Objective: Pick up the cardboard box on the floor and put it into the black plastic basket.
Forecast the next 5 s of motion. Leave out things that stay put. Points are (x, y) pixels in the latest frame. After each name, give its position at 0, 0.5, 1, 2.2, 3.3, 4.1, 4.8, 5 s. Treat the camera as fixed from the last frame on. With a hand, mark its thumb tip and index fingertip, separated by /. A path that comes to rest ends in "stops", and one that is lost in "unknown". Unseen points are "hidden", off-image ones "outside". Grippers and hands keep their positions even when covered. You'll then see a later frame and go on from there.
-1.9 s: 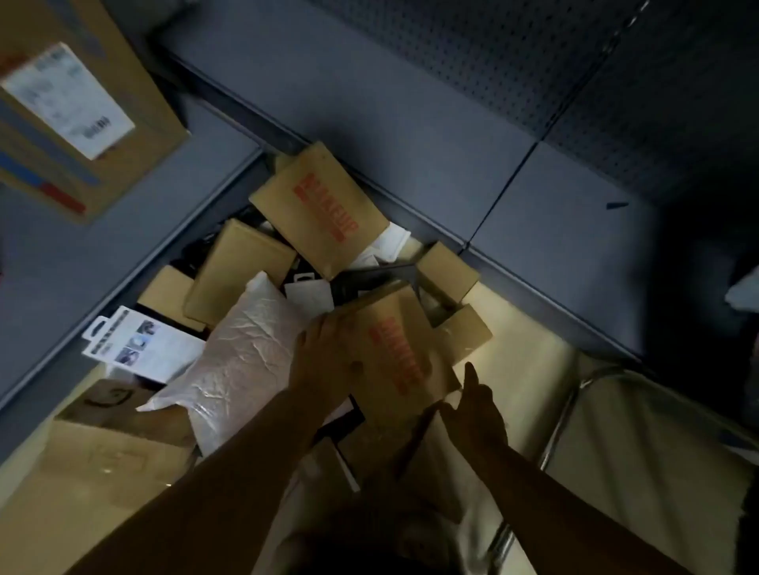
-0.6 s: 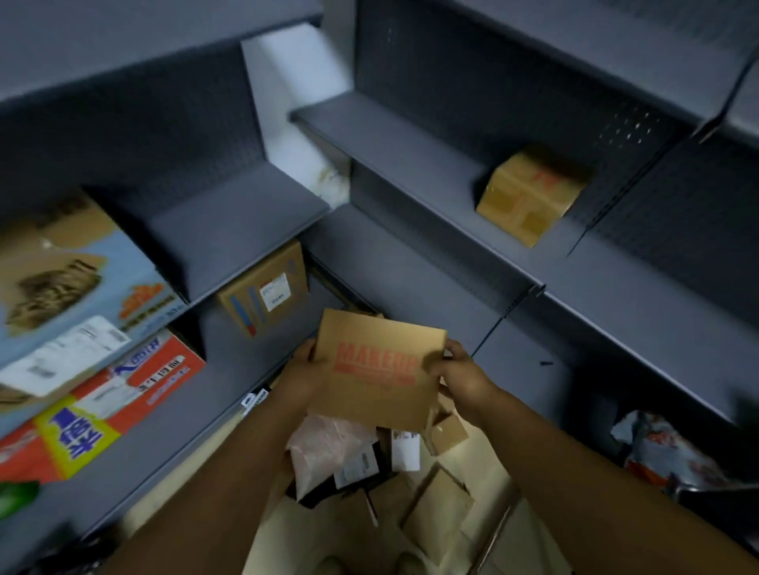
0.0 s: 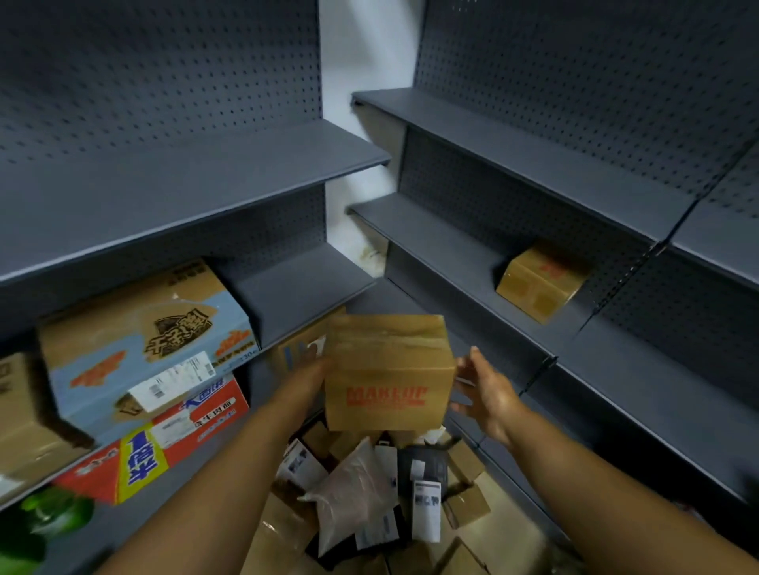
small cardboard box with red MAKEUP print: (388, 372) (389, 360) (336, 400) hidden hidden outside outside outside
left hand: (335, 359)/(329, 349) (352, 401)/(329, 345) (297, 466)/(285, 457) unknown
right hand: (469, 350)/(451, 369) (461, 334)/(436, 358) (409, 404)/(412, 399) unknown

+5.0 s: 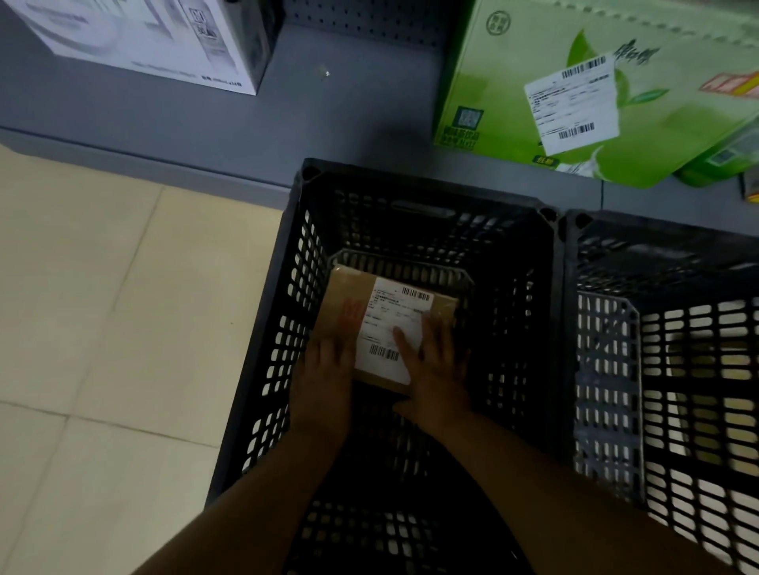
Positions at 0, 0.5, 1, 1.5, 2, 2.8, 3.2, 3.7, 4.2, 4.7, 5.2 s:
small cardboard box with red MAKEUP print: (384, 330) (381, 285) (382, 275) stops
left hand: (371, 381)/(349, 321) (354, 330)/(357, 276) (367, 333)/(393, 257) unknown
right hand: (390, 404)/(397, 324) (415, 339)/(395, 296) (431, 349)/(423, 277) unknown

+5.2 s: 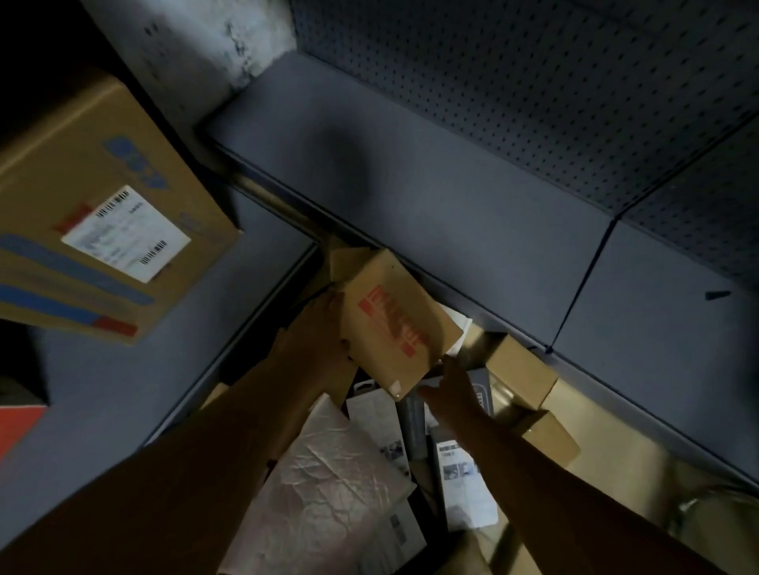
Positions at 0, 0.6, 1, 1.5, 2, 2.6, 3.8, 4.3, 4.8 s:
cardboard MAKEUP box with red sticker: (395, 322) (395, 334) (370, 293) hidden hidden hidden hidden hidden hidden
left hand: (354, 333)/(342, 285) (336, 349)/(321, 303) unknown
right hand: (418, 390)/(428, 367) (431, 378)/(433, 358) (570, 257)/(522, 286) unknown

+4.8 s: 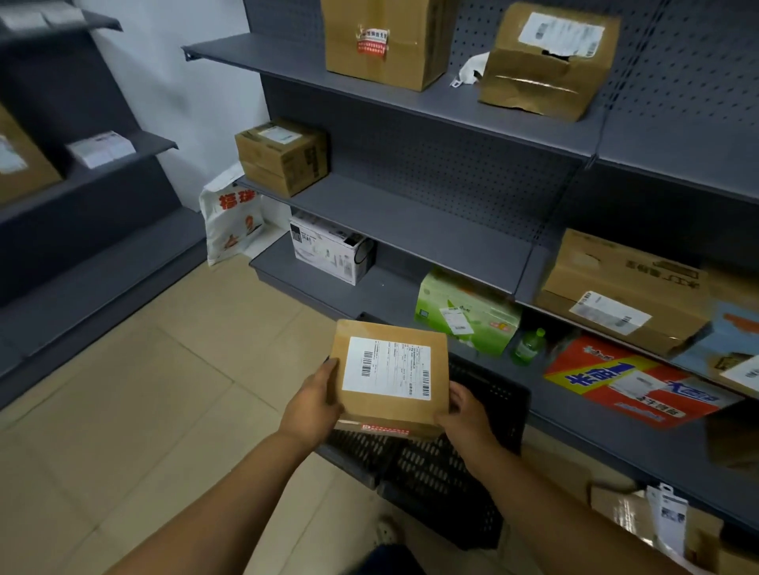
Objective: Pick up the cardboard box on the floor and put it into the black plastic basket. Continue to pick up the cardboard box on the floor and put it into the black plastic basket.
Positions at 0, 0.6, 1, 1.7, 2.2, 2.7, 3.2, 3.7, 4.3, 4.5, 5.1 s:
cardboard MAKEUP box with red sticker: (389, 378) (368, 323) (364, 333) (375, 351) stops
left hand: (341, 402)/(335, 357) (329, 317)/(334, 299) (342, 309)/(350, 306) (351, 344)/(360, 330) (353, 357)/(359, 333) (354, 352)/(366, 331) (382, 308)/(394, 298) (462, 324)/(481, 317) (609, 488)/(633, 478) (619, 495)/(645, 487) (680, 477)/(696, 470)
right hand: (436, 417)/(440, 382) (393, 331)/(396, 310) (366, 343)/(383, 330) (374, 360)/(388, 348) (376, 369)/(386, 352) (385, 367)/(397, 353) (420, 348)/(419, 344) (499, 399)/(497, 385) outside outside outside

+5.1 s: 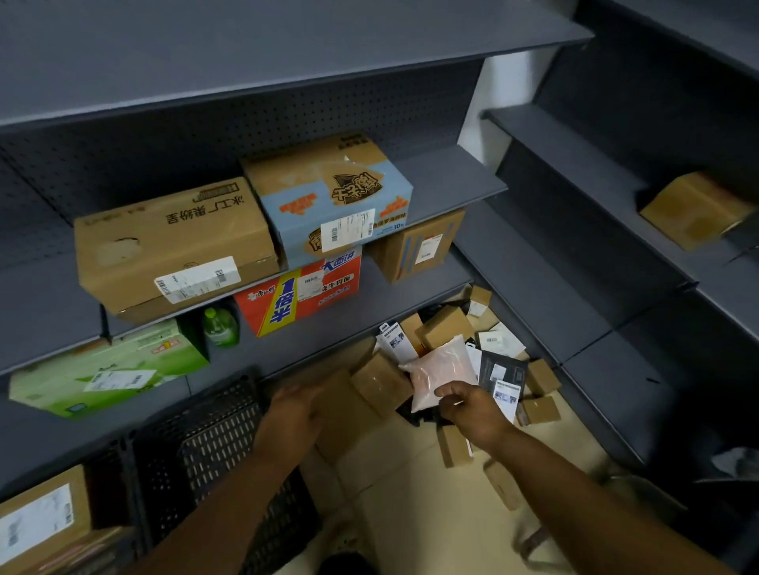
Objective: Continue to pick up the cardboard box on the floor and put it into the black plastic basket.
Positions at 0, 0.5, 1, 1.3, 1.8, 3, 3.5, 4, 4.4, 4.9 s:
flat square cardboard box with torn label: (340, 414) (340, 414) (340, 414) (340, 414) (332, 411) (326, 320) (355, 297) (486, 380) (490, 498) outside
left hand: (311, 416)/(320, 390) (343, 369)/(343, 351) (328, 389)/(322, 377) (312, 405)/(305, 395) (309, 413)/(294, 407) (280, 318)/(237, 312) (286, 337)/(248, 310) (361, 403)/(349, 405) outside/(308, 565) outside
right hand: (445, 401)/(435, 397) (437, 363)/(428, 361) (367, 369)/(362, 371) (336, 377)/(330, 366) (337, 381)/(334, 363) (353, 273)/(352, 276) (400, 244)/(406, 250) (490, 302)/(477, 306) (499, 402)/(466, 389) outside

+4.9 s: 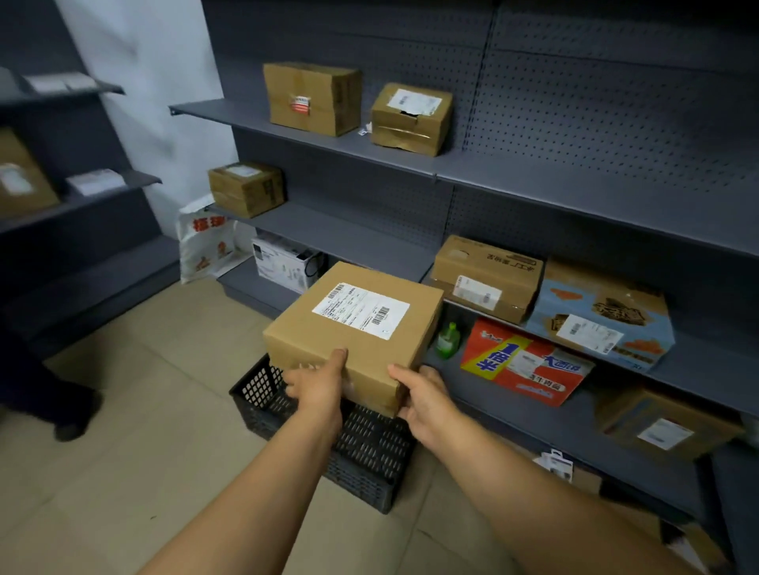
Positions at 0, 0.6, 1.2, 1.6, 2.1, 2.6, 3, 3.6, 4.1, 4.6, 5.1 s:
flat square cardboard box with torn label: (353, 332) (244, 337) (270, 285) (270, 277) (271, 315) (286, 369) (287, 393) (290, 400) (290, 401) (291, 408) (291, 408)
left hand: (344, 347)/(299, 365) (201, 341)/(176, 326) (231, 285)/(225, 269) (244, 289)/(231, 259) (240, 323)/(250, 296) (261, 372)/(269, 352) (268, 406)/(278, 376) (264, 414)/(278, 389) (269, 410)/(280, 389) (275, 375)/(289, 354) (294, 313)/(312, 293)
right hand: (382, 367)/(394, 362) (289, 347)/(337, 317) (287, 309)/(319, 281) (270, 299)/(304, 275) (256, 327)/(291, 314) (271, 381)/(301, 369) (284, 398)/(300, 392) (296, 398)/(310, 409) (295, 399)/(309, 409) (288, 380)/(302, 361) (313, 329)/(330, 305)

